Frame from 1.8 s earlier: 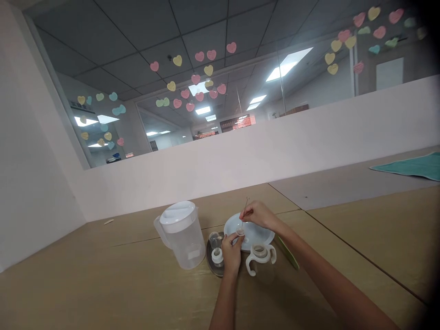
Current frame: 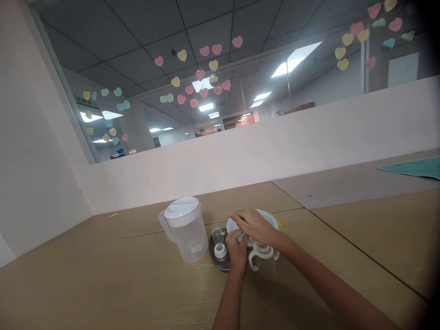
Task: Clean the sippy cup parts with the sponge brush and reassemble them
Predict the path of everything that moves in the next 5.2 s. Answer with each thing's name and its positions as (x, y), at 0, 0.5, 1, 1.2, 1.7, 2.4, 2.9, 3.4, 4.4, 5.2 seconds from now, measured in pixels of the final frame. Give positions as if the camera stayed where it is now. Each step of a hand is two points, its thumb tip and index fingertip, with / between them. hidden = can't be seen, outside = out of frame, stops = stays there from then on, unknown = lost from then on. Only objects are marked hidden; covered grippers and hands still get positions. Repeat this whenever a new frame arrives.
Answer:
clear silicone spout: hidden hidden hidden hidden hidden (244, 237) (246, 234) (247, 232) (223, 232) (220, 234)
thin wire cleaning brush: hidden hidden hidden hidden hidden hidden (245, 203) (258, 215) (246, 233) (245, 235)
left hand: (246, 234)/(250, 234) (245, 237)/(250, 239) (243, 235)/(247, 234) (242, 232)/(245, 231) (244, 229)/(245, 229) (248, 233)/(250, 237) (246, 233)/(248, 232) (248, 233)/(249, 232) (222, 239)/(227, 234) (221, 247)/(221, 239)
right hand: (232, 215)/(241, 230) (236, 224)/(235, 225) (233, 225)/(238, 230) (234, 220)/(236, 223) (239, 219)/(244, 225) (241, 215)/(247, 221) (250, 193)/(257, 206) (267, 211)/(270, 215) (257, 233)/(254, 236) (247, 218)/(244, 221)

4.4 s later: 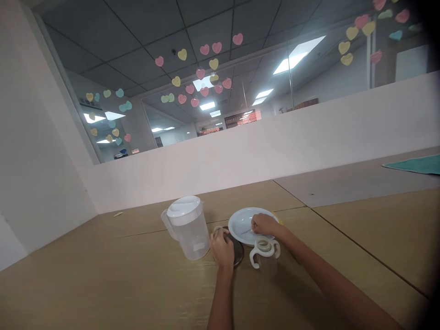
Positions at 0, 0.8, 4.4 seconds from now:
right hand: (258, 231)/(255, 234) (247, 217)/(244, 220) (271, 229)/(282, 141)

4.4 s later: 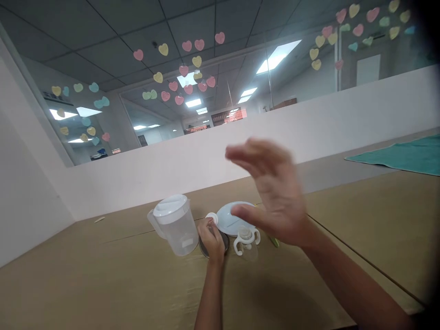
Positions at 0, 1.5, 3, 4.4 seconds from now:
white screw collar ring: (212, 219) (250, 220) (242, 236) (244, 233)
clear silicone spout: hidden (248, 214) (242, 227) (243, 226)
left hand: (211, 225)/(210, 221) (251, 243)/(243, 227) (249, 242)/(239, 229) (211, 237)/(209, 223)
right hand: (235, 215)/(243, 144) (246, 218)/(251, 215) (249, 239)/(245, 234) (238, 235)/(240, 227)

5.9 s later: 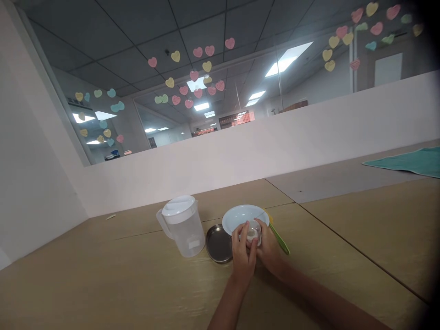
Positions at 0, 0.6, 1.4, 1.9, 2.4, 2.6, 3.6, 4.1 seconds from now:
clear dome cap: (252, 230) (252, 231) (251, 232) (250, 232) (251, 232) (251, 233) (264, 215) hidden
left hand: (253, 240)/(248, 223) (251, 240)/(243, 223) (249, 240)/(243, 224) (247, 245)/(233, 223) (254, 247)/(239, 225) (257, 249)/(250, 235) stops

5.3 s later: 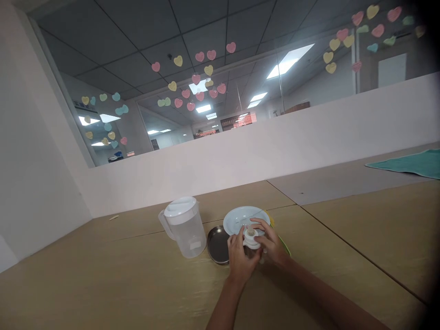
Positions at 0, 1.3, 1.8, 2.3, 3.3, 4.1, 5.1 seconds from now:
white screw collar ring: (252, 237) (255, 222) (253, 232) (261, 220) (263, 218) (259, 220) (264, 218)
clear silicone spout: (251, 232) (256, 216) (255, 226) (266, 216) (265, 219) (260, 216) hidden
right hand: (256, 235)/(252, 221) (256, 226)/(255, 215) (258, 238)/(255, 225) (264, 227)/(264, 213) (261, 223)/(263, 216) (259, 224)/(259, 215) (263, 225)/(253, 215)

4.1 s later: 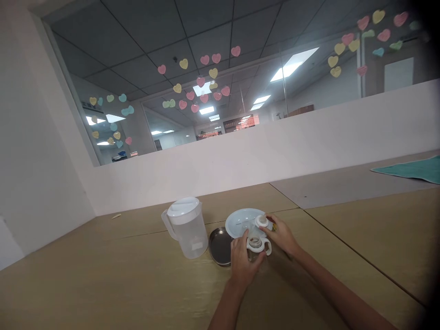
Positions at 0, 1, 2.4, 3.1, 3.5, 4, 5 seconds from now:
clear plastic pitcher with white lid: (188, 227) (188, 227) (187, 224) (206, 221) (206, 223) (206, 220) (220, 219)
left hand: (263, 253)/(248, 230) (264, 253)/(248, 230) (202, 233)/(175, 236) (211, 234)/(196, 223) (210, 236)/(202, 222) (213, 235)/(194, 224) (218, 238)/(203, 227)
right hand: (262, 226)/(261, 217) (266, 228)/(255, 217) (263, 228)/(261, 236) (263, 230)/(270, 244) stops

